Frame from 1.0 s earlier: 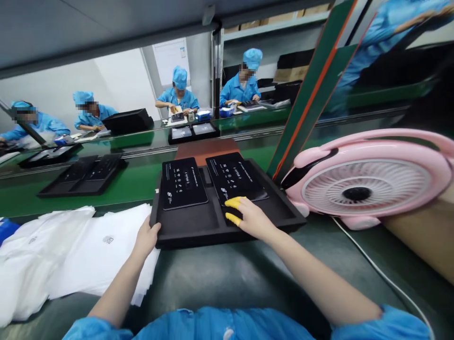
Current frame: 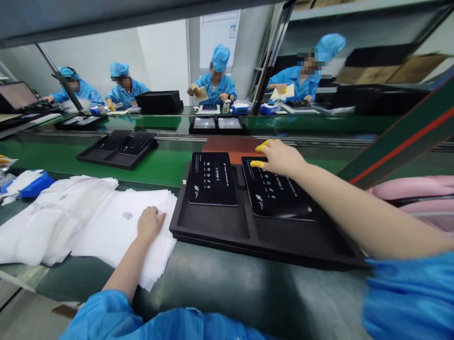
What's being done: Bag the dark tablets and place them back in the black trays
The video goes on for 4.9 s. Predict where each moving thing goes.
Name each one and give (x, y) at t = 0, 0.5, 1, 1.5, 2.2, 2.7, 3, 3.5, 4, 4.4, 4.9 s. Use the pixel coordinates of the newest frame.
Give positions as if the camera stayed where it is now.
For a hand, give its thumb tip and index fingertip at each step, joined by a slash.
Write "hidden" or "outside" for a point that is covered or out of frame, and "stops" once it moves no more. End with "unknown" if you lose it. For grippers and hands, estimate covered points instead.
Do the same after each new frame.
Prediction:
dark tablet: (278, 189) (273, 187) (309, 176) (273, 212) (217, 266) (194, 262) (197, 244) (205, 253) (225, 245) (240, 244) (240, 233)
translucent white bag: (124, 227) (131, 221) (125, 228) (166, 275) (156, 284) (145, 271) (165, 241) (212, 273) (233, 250) (269, 271) (246, 234)
left hand: (162, 212)/(157, 214) (148, 209)/(150, 210) (140, 205)/(142, 209) (192, 260)/(190, 270) (154, 238)/(154, 242) (183, 268)/(183, 278) (210, 249)/(200, 262) (214, 251)/(212, 223) (217, 255)/(210, 238) (234, 260)/(222, 246) (236, 224)/(226, 213)
right hand: (251, 164)/(256, 153) (257, 152)/(262, 153) (338, 89)/(325, 132) unknown

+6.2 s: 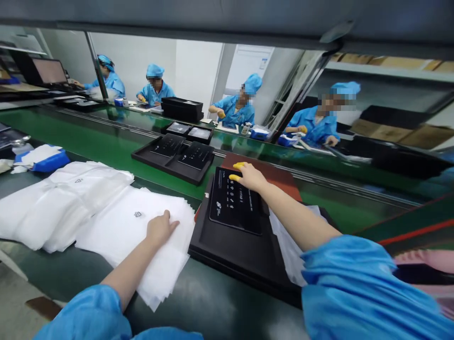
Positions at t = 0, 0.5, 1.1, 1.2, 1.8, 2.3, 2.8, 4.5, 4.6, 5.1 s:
dark tablet: (236, 200) (247, 189) hidden hidden outside outside outside outside (296, 332) (273, 269)
translucent white bag: (135, 231) (135, 229) (162, 247) (188, 270) (181, 321) outside (201, 339) outside outside (273, 264)
left hand: (176, 221)/(169, 220) (162, 212)/(163, 217) (175, 230)/(173, 239) (195, 250)/(192, 260) (168, 247)/(164, 256) (201, 293)/(197, 288) (184, 262)/(177, 268) (233, 275)/(218, 256) (236, 276)/(220, 253) (244, 229)/(228, 216)
right hand: (231, 177)/(233, 168) (247, 148)/(252, 151) (407, 245)/(407, 230) outside/(442, 296) outside outside outside outside/(333, 294) (440, 309)/(391, 272) unknown

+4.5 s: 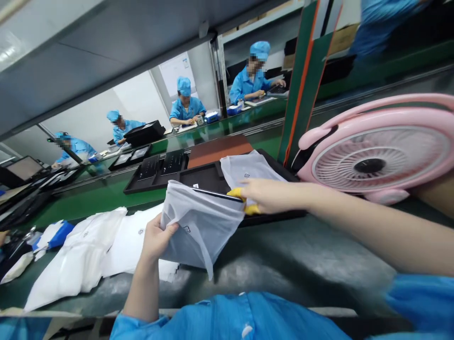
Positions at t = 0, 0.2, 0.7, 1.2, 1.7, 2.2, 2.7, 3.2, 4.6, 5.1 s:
black two-compartment tray: (223, 183) (223, 183) (223, 183) (223, 183) (238, 181) (223, 160) (227, 143) stops
black tray with bagged tablets: (270, 217) (270, 217) (270, 217) (270, 217) (248, 209) (228, 178) (231, 158) stops
dark tablet: (252, 172) (252, 172) (252, 172) (252, 172) (252, 172) (246, 162) (243, 138) stops
dark tablet: (202, 227) (203, 227) (201, 208) (205, 192) (202, 187) (196, 156) (209, 146) stops
translucent white bag: (252, 172) (252, 172) (252, 172) (252, 172) (252, 172) (246, 162) (243, 138) stops
translucent white bag: (202, 227) (202, 224) (203, 206) (205, 192) (202, 187) (196, 156) (209, 146) stops
black two-compartment tray: (157, 171) (157, 171) (157, 171) (157, 171) (157, 171) (157, 171) (157, 171) (157, 171) (171, 196) (194, 199)
dark tablet: (172, 162) (172, 162) (172, 162) (172, 162) (172, 162) (172, 162) (172, 162) (172, 162) (184, 183) (205, 183)
dark tablet: (149, 167) (149, 167) (149, 167) (149, 167) (149, 167) (149, 167) (149, 167) (149, 167) (160, 184) (174, 184)
left hand: (179, 224)/(176, 221) (183, 224)/(180, 219) (187, 198)/(182, 196) (192, 192)/(183, 185) (181, 209)/(180, 213) (170, 168)/(168, 170) (195, 156)/(197, 157) (229, 170)/(230, 166) (178, 205)/(179, 208) (156, 238)/(157, 240)
right hand: (245, 211)/(233, 201) (240, 178)/(231, 175) (229, 96)/(226, 101) (248, 242)/(240, 239) (288, 210)/(286, 210) (255, 187)/(256, 194) (221, 184)/(222, 184) (222, 188)/(222, 189) (193, 197)/(192, 200) unknown

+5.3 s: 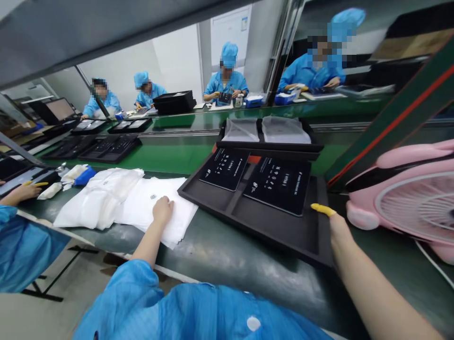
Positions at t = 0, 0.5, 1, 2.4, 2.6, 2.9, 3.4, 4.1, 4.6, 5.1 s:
black two-compartment tray: (232, 186) (252, 197) (256, 197) (261, 204) stops
dark tablet: (245, 172) (278, 181) (281, 183) (286, 233) (248, 249) (228, 245) (229, 244) (227, 220) (215, 224) (222, 220)
dark tablet: (206, 162) (225, 169) (224, 172) (238, 173) stops
translucent white bag: (152, 206) (152, 206) (153, 204) (185, 246) (175, 249) (181, 236) (183, 213) (197, 203) (221, 227) (229, 222)
left hand: (173, 202)/(170, 203) (172, 200)/(173, 204) (169, 198)/(168, 201) (206, 236)/(205, 245) (191, 226)/(189, 231) (179, 209)/(176, 218) (194, 205)/(188, 217) (241, 242)/(233, 253) (242, 227)/(236, 206) (208, 214)/(202, 210)

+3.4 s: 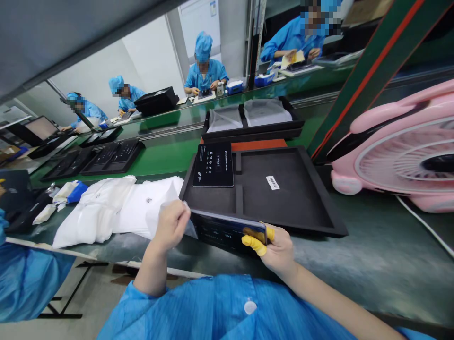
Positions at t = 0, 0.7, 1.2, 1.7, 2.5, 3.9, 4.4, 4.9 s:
dark tablet: (223, 233) (221, 210) (208, 216) (215, 211) (243, 214) (274, 193) stops
dark tablet: (214, 164) (214, 164) (214, 164) (214, 164) (214, 164) (214, 164) (189, 158) (154, 159)
translucent white bag: (170, 212) (185, 200) (210, 218) (218, 212) (245, 215) (274, 193) stops
translucent white bag: (144, 205) (144, 205) (144, 205) (144, 205) (144, 205) (144, 205) (139, 194) (136, 204)
left hand: (181, 202)/(177, 215) (231, 229)/(225, 241) (224, 215)/(218, 195) (195, 208)/(191, 206) (214, 214)/(212, 210) (175, 195)/(175, 194) (173, 195)/(174, 198) (159, 193)/(160, 192)
right hand: (242, 235)/(248, 241) (248, 207)/(249, 210) (232, 206)/(233, 209) unknown

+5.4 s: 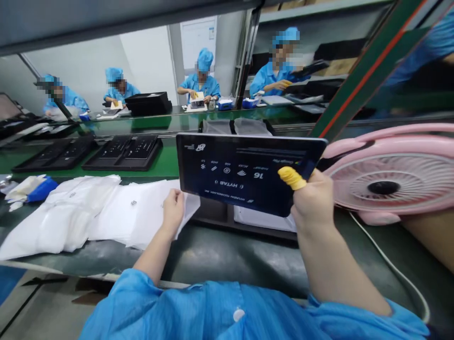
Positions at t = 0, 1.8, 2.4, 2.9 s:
dark tablet: (245, 173) (228, 204) (226, 218) (202, 179)
translucent white bag: (163, 210) (226, 206) (231, 216) (201, 179)
left hand: (179, 193)/(179, 197) (197, 202)/(194, 197) (207, 216)/(203, 212) (190, 174)/(185, 174)

